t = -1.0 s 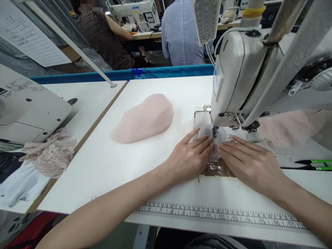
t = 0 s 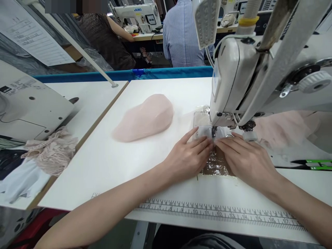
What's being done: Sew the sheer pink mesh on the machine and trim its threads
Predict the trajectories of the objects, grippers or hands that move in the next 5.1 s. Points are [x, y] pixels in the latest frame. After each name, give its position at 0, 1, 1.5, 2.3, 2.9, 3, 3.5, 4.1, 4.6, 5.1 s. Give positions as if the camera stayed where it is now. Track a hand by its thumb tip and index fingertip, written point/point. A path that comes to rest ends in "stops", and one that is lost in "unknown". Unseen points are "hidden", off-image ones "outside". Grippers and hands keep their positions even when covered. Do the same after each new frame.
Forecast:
sheer pale pink mesh piece: [200, 127] [198, 121] [198, 119] [193, 180] outside outside outside outside outside outside
left hand: [210, 155]/[215, 146] [215, 157]/[213, 142] [209, 142]/[210, 133] [167, 157]/[169, 172] outside/[206, 240] outside outside outside outside outside
right hand: [229, 149]/[217, 144] [230, 145]/[217, 139] [233, 144]/[220, 139] [211, 183]/[207, 182] outside/[206, 241] outside outside/[212, 248] outside outside outside/[225, 247]

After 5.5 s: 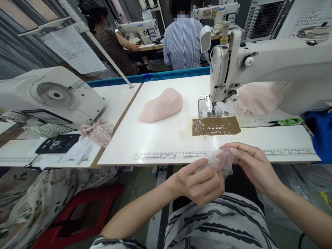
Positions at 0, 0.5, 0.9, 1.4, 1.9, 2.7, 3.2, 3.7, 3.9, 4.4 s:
sheer pale pink mesh piece: [220, 162] [222, 163] [218, 171] [218, 176] [216, 176] [216, 174] stops
left hand: [219, 179]/[219, 187] [220, 179]/[223, 183] [223, 166]/[222, 164] [219, 163]/[223, 168] [220, 162]/[220, 172] [221, 159]/[222, 167] [222, 159]/[224, 166] [222, 159]/[225, 164] stops
right hand: [231, 148]/[221, 148] [233, 148]/[223, 150] [226, 150]/[231, 163] [231, 156]/[227, 154] [227, 164]/[225, 161] [228, 162]/[226, 159] [229, 157]/[227, 155] stops

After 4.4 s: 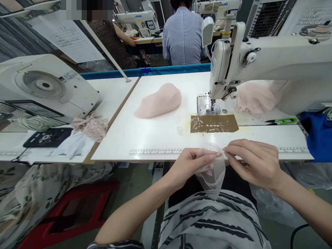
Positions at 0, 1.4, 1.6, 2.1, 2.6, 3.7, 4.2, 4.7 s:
sheer pale pink mesh piece: [213, 170] [215, 171] [214, 171] [214, 173] [215, 173] [216, 173] [213, 176] [214, 179]
green and black thread snips: [282, 122] [282, 122] [282, 122] [282, 122] [282, 122] [280, 121] [259, 146] [236, 167]
left hand: [218, 156]/[221, 159] [219, 157]/[223, 158] [219, 156]/[221, 162] [220, 157]/[222, 165] [222, 156]/[223, 165] [219, 161]/[214, 176] [216, 163]/[221, 167] [216, 166]/[221, 168]
right hand: [228, 153]/[226, 152] [229, 153]/[227, 153] [230, 153]/[227, 153] [228, 159]/[224, 157] [230, 156]/[225, 155] [292, 123]/[278, 118] [262, 147]/[250, 135] [234, 169]/[227, 155]

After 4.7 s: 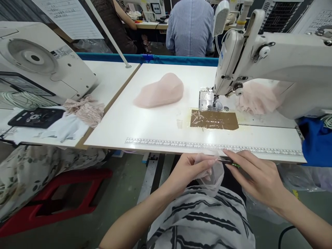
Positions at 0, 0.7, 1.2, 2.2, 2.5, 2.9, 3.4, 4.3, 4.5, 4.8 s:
left hand: [214, 161]/[218, 163] [216, 160]/[220, 165] [217, 161]/[220, 168] [218, 161]/[221, 162] [219, 162]/[222, 162] [218, 162]/[222, 162] [219, 162]/[223, 162] [221, 162]/[223, 168] [221, 163]/[223, 168] [221, 162]/[222, 171]

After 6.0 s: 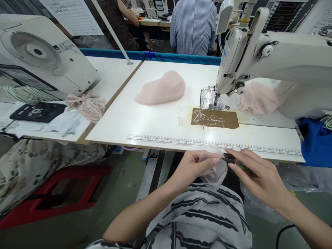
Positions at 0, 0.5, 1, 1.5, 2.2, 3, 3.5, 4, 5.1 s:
green and black thread snips: [236, 162] [236, 160] [235, 160] [237, 157] [237, 158] [233, 162] [231, 163] [243, 154] [236, 163]
left hand: [220, 159]/[223, 161] [222, 159]/[221, 169] [221, 159]/[221, 167] [222, 159]/[221, 171] [221, 159]/[223, 164] [220, 157]/[219, 170] [220, 157]/[215, 172] [220, 156]/[224, 165] [220, 158]/[225, 163]
right hand: [234, 166]/[226, 149] [233, 165]/[225, 146] [234, 165]/[225, 148] [234, 164]/[226, 146] [234, 165]/[227, 146] [237, 170]/[226, 151] [235, 168]/[223, 153] [244, 160]/[233, 143] [233, 166]/[222, 150]

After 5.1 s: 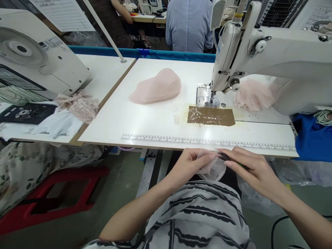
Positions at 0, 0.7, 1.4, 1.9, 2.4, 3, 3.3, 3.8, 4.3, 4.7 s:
sheer pale pink mesh piece: [212, 166] [210, 170] [210, 172] [210, 173] [209, 173] [210, 167] [210, 167] [211, 170] [210, 168] [207, 169]
green and black thread snips: [231, 160] [232, 159] [228, 159] [228, 159] [227, 159] [238, 171] [246, 174] [243, 155] [226, 149] [232, 147]
left hand: [216, 155]/[221, 160] [215, 154]/[219, 159] [216, 156]/[217, 167] [215, 155]/[218, 165] [216, 157]/[219, 165] [214, 153]/[220, 159] [215, 153]/[219, 165] [218, 156]/[217, 169] [215, 155]/[217, 165] [213, 155]/[211, 164]
right hand: [229, 163]/[218, 147] [232, 164]/[223, 149] [230, 163]/[222, 148] [229, 163]/[220, 149] [229, 163]/[219, 149] [220, 170]/[216, 164] [226, 172]/[229, 179] [227, 152]/[226, 156] [216, 149]/[207, 151] [217, 152]/[215, 156]

